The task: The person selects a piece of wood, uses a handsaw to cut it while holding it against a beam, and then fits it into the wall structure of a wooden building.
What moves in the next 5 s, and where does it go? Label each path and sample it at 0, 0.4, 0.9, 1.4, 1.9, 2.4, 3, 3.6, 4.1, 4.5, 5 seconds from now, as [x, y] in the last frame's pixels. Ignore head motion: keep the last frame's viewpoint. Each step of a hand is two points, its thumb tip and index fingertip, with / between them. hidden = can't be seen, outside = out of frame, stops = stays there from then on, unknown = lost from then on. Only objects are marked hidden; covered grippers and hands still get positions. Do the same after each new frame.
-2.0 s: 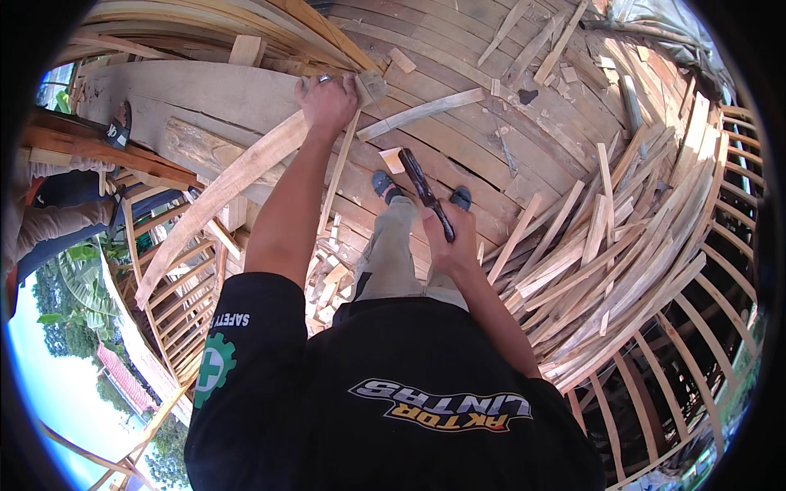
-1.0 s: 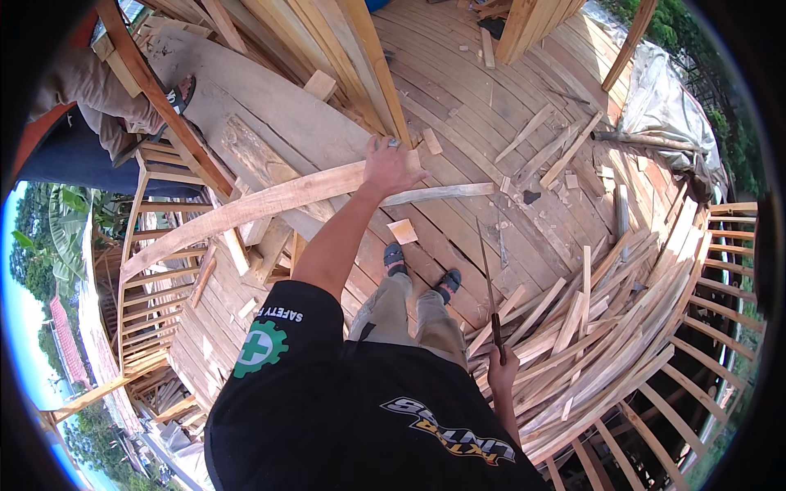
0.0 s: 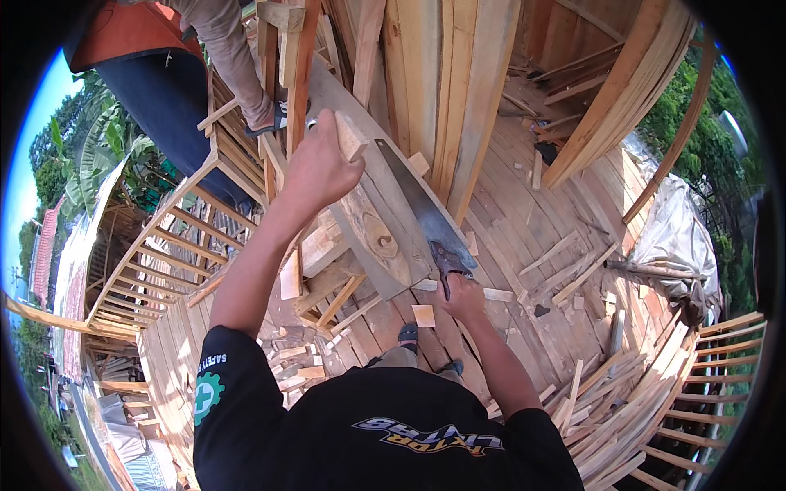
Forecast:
long tapered wooden plank: [295, 239] [265, 289] [347, 298] [549, 254] [632, 191] [570, 183] [619, 154] [605, 132] [587, 105] [585, 89] [583, 96]
handsaw with dark handle: [430, 221] [399, 195] [402, 196] [402, 187] [402, 187] [402, 187] hidden hidden hidden hidden hidden
left hand: [352, 157]/[333, 130] [272, 242]/[267, 219] [330, 291]/[324, 254] [539, 273]/[529, 232] [620, 150]/[609, 125] [520, 95]/[514, 98] [616, 139]/[617, 127] [598, 125]/[604, 121] [572, 94]/[584, 90] stops
right hand: [441, 284]/[451, 285] [408, 263]/[417, 256] [406, 272]/[412, 259] [491, 313]/[494, 297] [560, 277]/[577, 260] [603, 268]/[607, 261] [587, 155]/[591, 152] [558, 123]/[562, 123] [541, 102]/[545, 101] [567, 89]/[573, 92] [577, 77]/[583, 79]

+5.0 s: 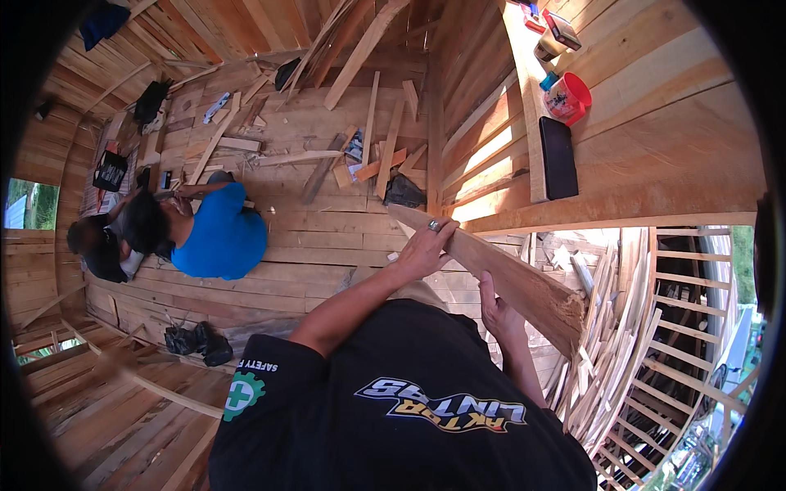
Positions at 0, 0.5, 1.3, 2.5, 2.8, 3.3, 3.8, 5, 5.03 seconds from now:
long tapered wooden plank: [485, 260] [463, 223] [433, 12] [471, 13] [478, 17] [492, 20] [491, 24] [508, 31] [508, 32]
left hand: [449, 257]/[456, 223] [450, 231]/[461, 185] [434, 29]/[428, 12] [475, 25]/[471, 6] [479, 30]/[475, 11] [491, 32]/[491, 13] [489, 36]/[490, 18] [503, 42]/[500, 28] [503, 42]/[501, 28]
right hand: [478, 285]/[488, 271] [445, 233]/[458, 202] [461, 211]/[478, 206] [531, 254]/[537, 269] [530, 253]/[536, 266] [528, 252]/[535, 267] [527, 257]/[536, 271] stops

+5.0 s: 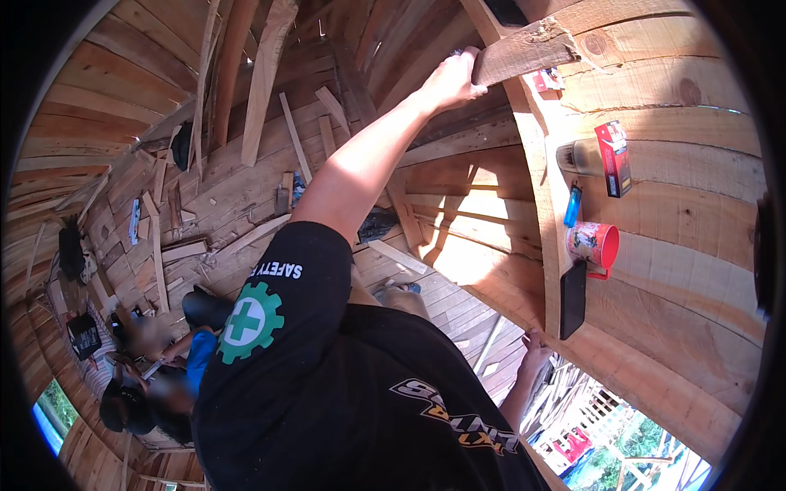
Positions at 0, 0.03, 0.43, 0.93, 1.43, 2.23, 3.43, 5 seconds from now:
long tapered wooden plank: [489, 65] [489, 66] [493, 66] [506, 74] [527, 78] [528, 76] [465, 89] [447, 38]
left hand: [486, 90]/[473, 56] [486, 90]/[474, 56] [489, 93]/[480, 59] [493, 94]/[483, 56] [504, 102]/[502, 61] [506, 107]/[504, 63] [478, 85]/[470, 47] [455, 66]/[448, 31]
right hand: [535, 330]/[543, 330] [535, 330]/[544, 330] [535, 331]/[541, 329] [536, 335]/[539, 335] [546, 338]/[547, 338] [546, 336]/[545, 336] [526, 334]/[525, 335] [519, 329]/[520, 326]

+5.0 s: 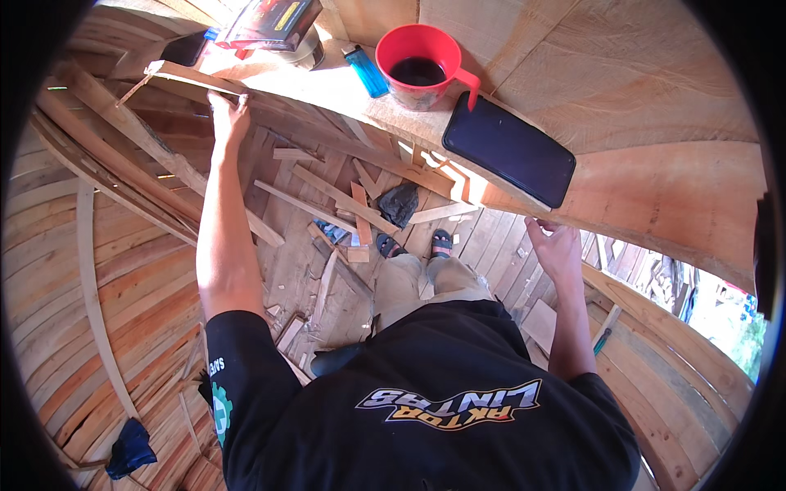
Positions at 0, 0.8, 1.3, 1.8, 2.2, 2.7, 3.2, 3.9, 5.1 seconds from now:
long tapered wooden plank: [221, 88] [262, 101] [266, 98] [269, 94] [272, 92] [264, 99] [262, 98] [263, 86] [262, 85]
small pencil: hidden hidden hidden hidden hidden hidden [365, 137] [267, 38] [253, 32]
right hand: [531, 222]/[538, 214] [499, 256]/[506, 248] [427, 188]/[427, 182] [431, 186]/[431, 179] [428, 181]/[427, 174] [423, 183]/[425, 182] [369, 142]/[367, 138] [256, 28]/[248, 28] [245, 27]/[241, 33]

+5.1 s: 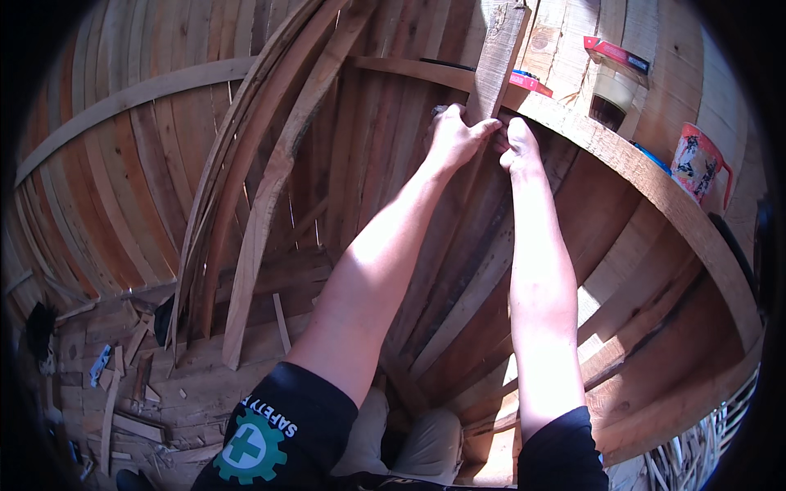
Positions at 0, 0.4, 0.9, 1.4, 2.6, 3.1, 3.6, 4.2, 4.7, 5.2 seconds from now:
long tapered wooden plank: [469, 166] [465, 169] [464, 166] [461, 164] hidden [387, 227] [336, 164] [252, 203] outside outside
small pencil: [501, 126] [505, 118] [517, 135] [495, 117] hidden hidden hidden hidden hidden hidden
right hand: [503, 115]/[496, 116] [507, 116]/[504, 120] [520, 133]/[518, 138] [498, 118]/[491, 119] [453, 455]/[451, 455] [443, 461]/[448, 458] [446, 462]/[461, 457] [472, 458]/[478, 450] [478, 490]/[484, 479] outside

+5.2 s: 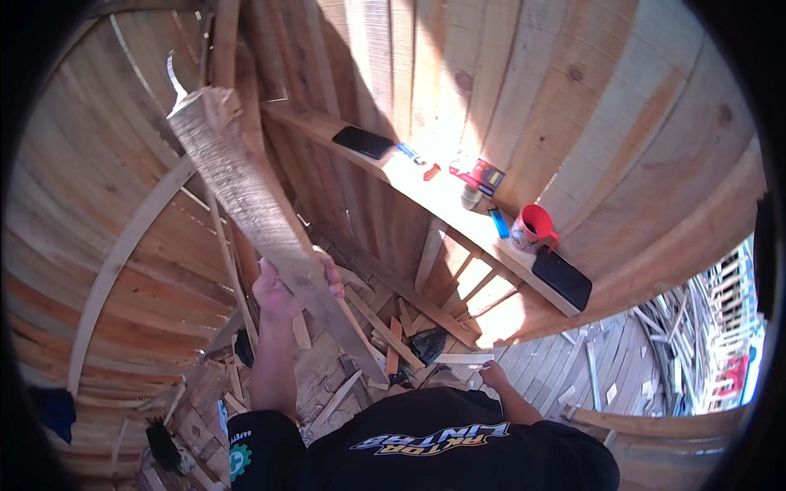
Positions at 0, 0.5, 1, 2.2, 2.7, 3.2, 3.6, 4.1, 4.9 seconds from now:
long tapered wooden plank: [295, 258] [448, 316] [587, 358] [672, 247] [675, 252] [688, 306] [688, 329] [706, 345] [676, 425]
handsaw with dark handle: hidden hidden hidden [685, 408] [685, 408] [679, 421] [677, 424] [692, 405] [707, 366]
left hand: [251, 259]/[324, 253] [442, 313]/[475, 339] [580, 357]/[593, 376] [679, 231]/[673, 236] [681, 244]/[675, 250] [693, 303]/[686, 308] [693, 335]/[685, 332] [696, 363]/[693, 359] [665, 409]/[660, 414]
right hand: [480, 371]/[484, 364] [486, 415]/[485, 416] [506, 428]/[505, 431] [580, 411]/[578, 409] [651, 380]/[650, 381] [672, 393]/[670, 403] [671, 395]/[667, 406] [682, 387]/[681, 389] [695, 340]/[694, 337]

